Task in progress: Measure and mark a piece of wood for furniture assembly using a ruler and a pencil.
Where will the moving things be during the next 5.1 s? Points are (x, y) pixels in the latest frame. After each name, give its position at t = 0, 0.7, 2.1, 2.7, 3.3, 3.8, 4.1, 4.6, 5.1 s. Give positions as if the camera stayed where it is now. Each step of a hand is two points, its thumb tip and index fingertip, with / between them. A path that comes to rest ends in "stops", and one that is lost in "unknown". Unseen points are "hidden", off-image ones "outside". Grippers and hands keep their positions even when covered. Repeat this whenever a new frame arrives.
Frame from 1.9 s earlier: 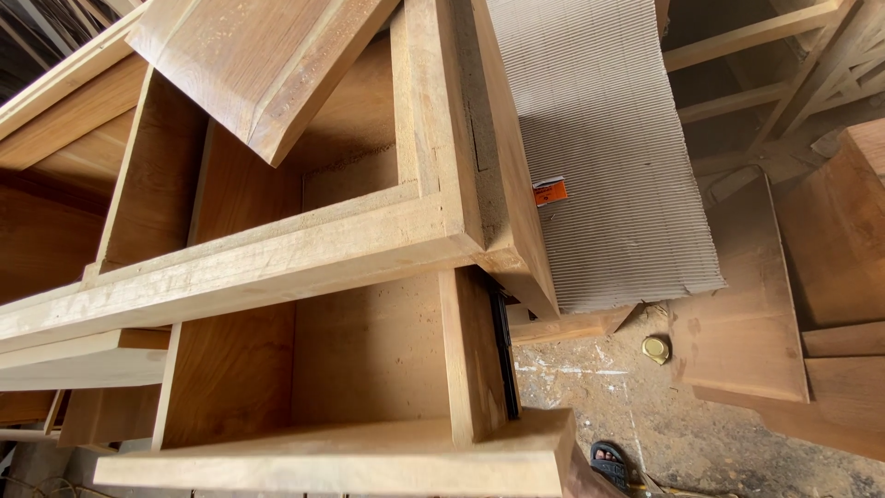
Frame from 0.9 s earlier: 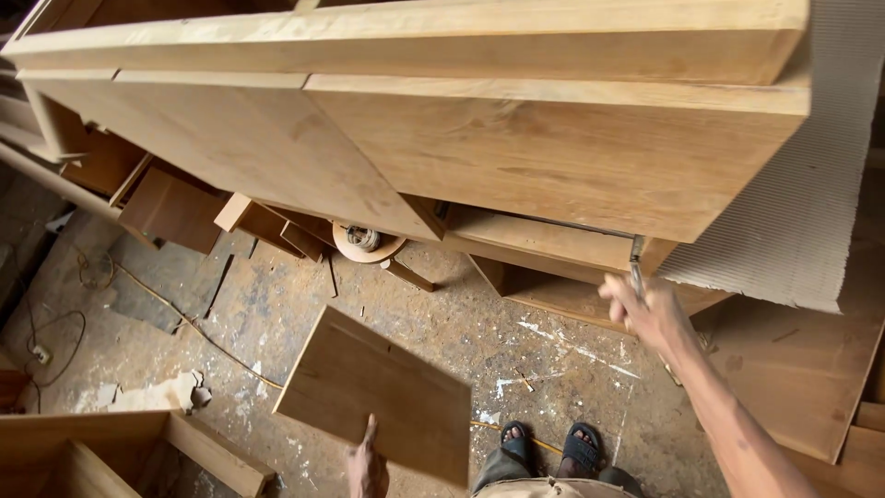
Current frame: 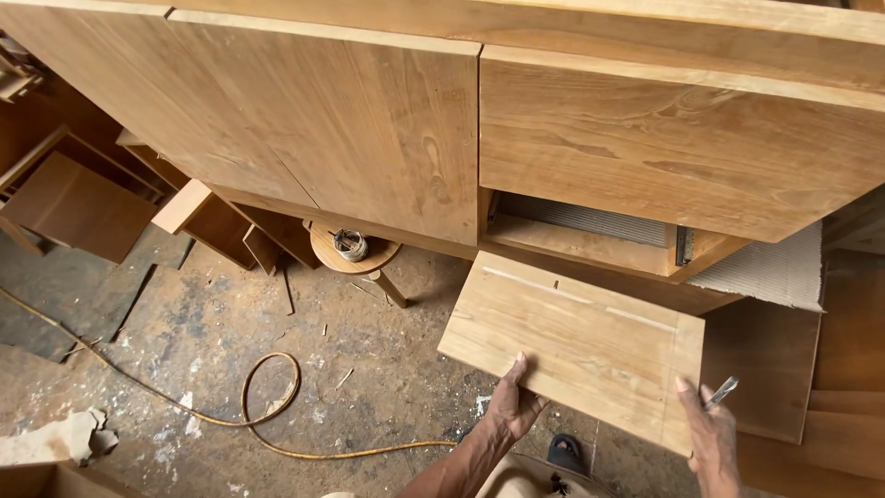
rectangular wooden board with pale stripe: (575, 349) (581, 312) (597, 318) (598, 313) (595, 327) (578, 316) (576, 312) (573, 313) (581, 308)
silver-grey pen: (720, 393) (720, 339) (740, 350) (746, 342) (737, 354) (716, 345) (711, 343) (736, 298) (713, 296)
left hand: (520, 358)/(532, 361) (528, 323)/(540, 323) (540, 335)/(547, 332) (540, 330)/(546, 327) (542, 340)/(549, 339) (533, 333)/(539, 334) (528, 334)/(535, 334) (518, 331)/(526, 332) (517, 328)/(524, 328)
right hand: (684, 385)/(694, 382) (683, 339)/(681, 330) (705, 351)/(699, 343) (709, 344)/(704, 338) (704, 352)/(698, 345) (683, 348)/(680, 343) (684, 345)/(683, 338) (719, 303)/(715, 296) (688, 297)/(703, 278)

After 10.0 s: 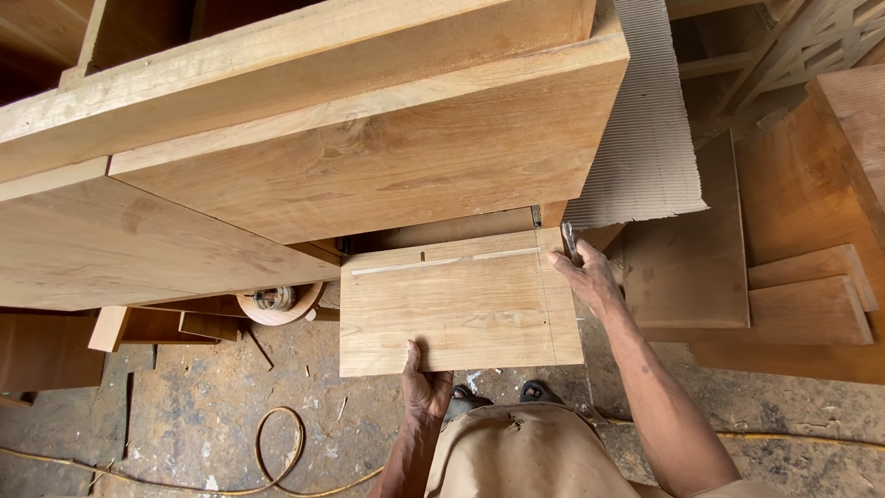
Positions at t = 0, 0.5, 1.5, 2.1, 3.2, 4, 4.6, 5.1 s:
rectangular wooden board with pale stripe: (459, 304) (459, 303) (464, 307) (478, 317) (470, 313) (474, 320) (486, 331) (485, 319)
silver-grey pen: (570, 241) (591, 235) (578, 238) (581, 245) (568, 252) (582, 249) (591, 257) (592, 253)
left hand: (408, 347)/(416, 342) (410, 345)/(420, 340) (418, 347)/(428, 342) (429, 355)/(444, 346) (427, 351)/(451, 341) (429, 356)/(445, 347) (438, 371)/(459, 359) (441, 353)/(449, 346)
right hand: (553, 255)/(562, 249) (577, 250)/(579, 231) (558, 257)/(570, 228) (563, 269)/(575, 239) (547, 268)/(564, 243) (560, 268)/(575, 243) (571, 275)/(580, 252) (567, 267)/(580, 247)

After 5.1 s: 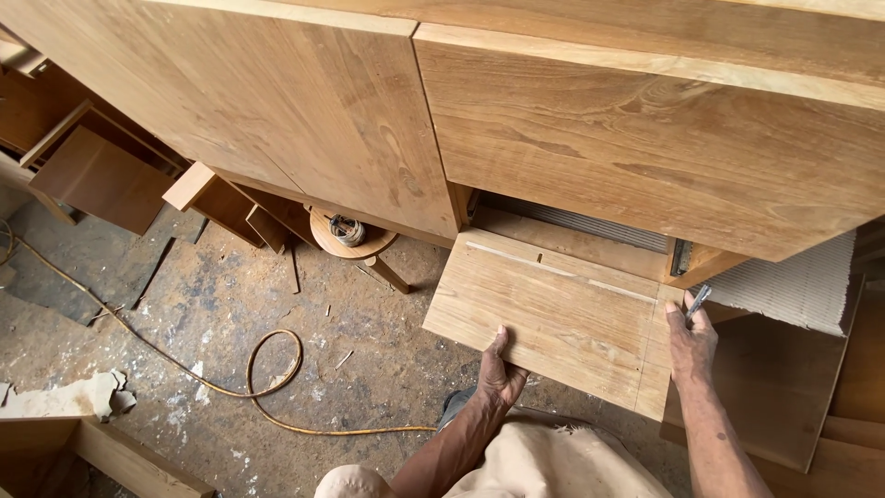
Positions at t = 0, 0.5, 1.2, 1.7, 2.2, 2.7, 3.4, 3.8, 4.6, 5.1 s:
rectangular wooden board with pale stripe: (556, 318) (540, 311) (546, 312) (547, 309) (550, 308) (550, 306) (549, 304) (543, 302) stops
silver-grey pen: (697, 302) (688, 299) (688, 300) (690, 298) (693, 295) (692, 294) (684, 291) (749, 325) (711, 296) (708, 293)
left hand: (500, 331)/(504, 329) (485, 326)/(489, 324) (486, 327)/(491, 325) (486, 324)/(491, 323) (487, 322)/(493, 322) (487, 321)/(494, 321) stops
right hand: (666, 305)/(684, 292) (650, 302)/(671, 291) (661, 305)/(678, 288) (663, 301)/(678, 285) (666, 301)/(680, 282) (667, 301)/(679, 282) (665, 298)/(675, 298) (755, 312)/(713, 310) (687, 286)/(693, 278) (683, 285)/(686, 274)

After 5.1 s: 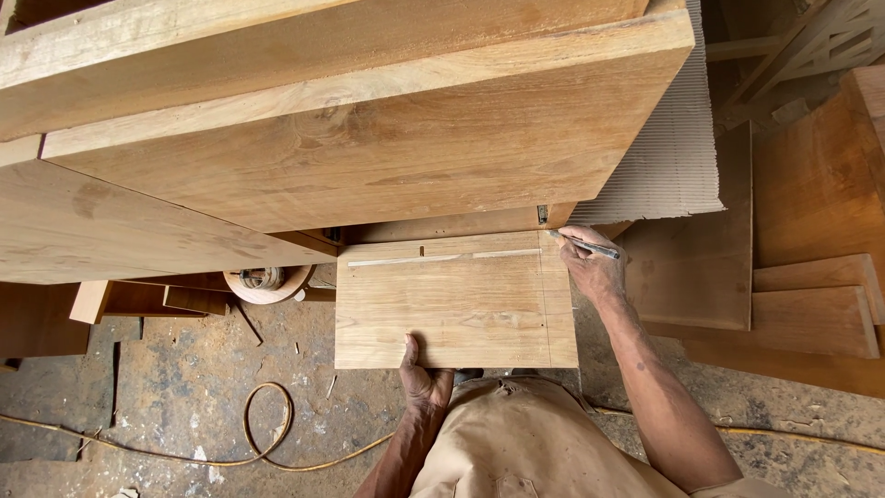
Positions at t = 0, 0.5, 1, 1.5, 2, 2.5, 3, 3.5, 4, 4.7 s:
silver-grey pen: (586, 245) (588, 244) (619, 238) (578, 238) (582, 240) (580, 239) (582, 232) (597, 234) (577, 240) (608, 246)
right hand: (562, 245)/(563, 232) (563, 245)/(563, 232) (590, 235)/(584, 237) (553, 252)/(568, 227) (552, 254)/(564, 231) (553, 253)/(563, 232) (567, 248)/(571, 236) (580, 250)/(578, 241) (557, 255)/(566, 232) (587, 244)/(585, 236)

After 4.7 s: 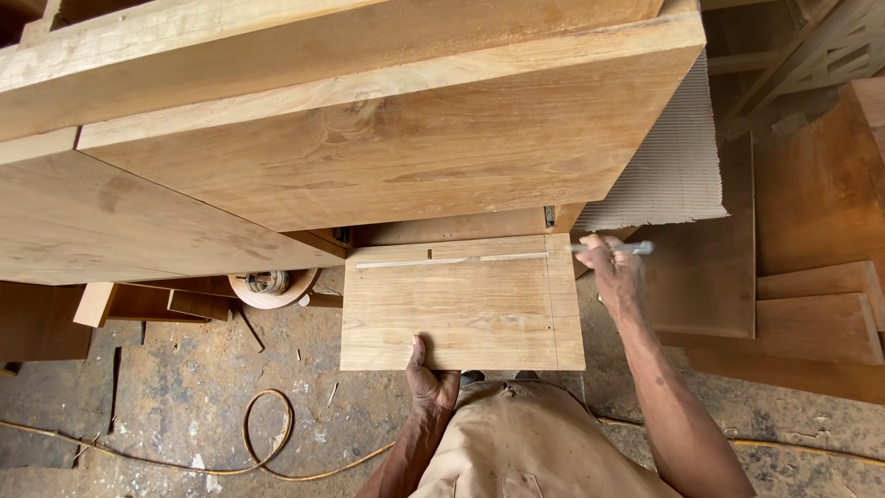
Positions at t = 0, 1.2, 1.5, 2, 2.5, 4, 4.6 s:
silver-grey pen: (613, 248) (594, 244) (594, 244) (593, 241) (594, 242) (601, 251) (600, 249)
left hand: (415, 341)/(423, 335) (414, 341)/(422, 335) (415, 339)/(422, 333) (415, 338)/(420, 333) (415, 338)/(419, 335) (427, 348)/(452, 340) (429, 349)/(451, 343)
right hand: (592, 246)/(590, 238) (569, 247)/(570, 235) (568, 246)/(570, 237) (568, 245)/(569, 238) (567, 245)/(569, 239) (573, 268)/(590, 251) (568, 269)/(585, 245)

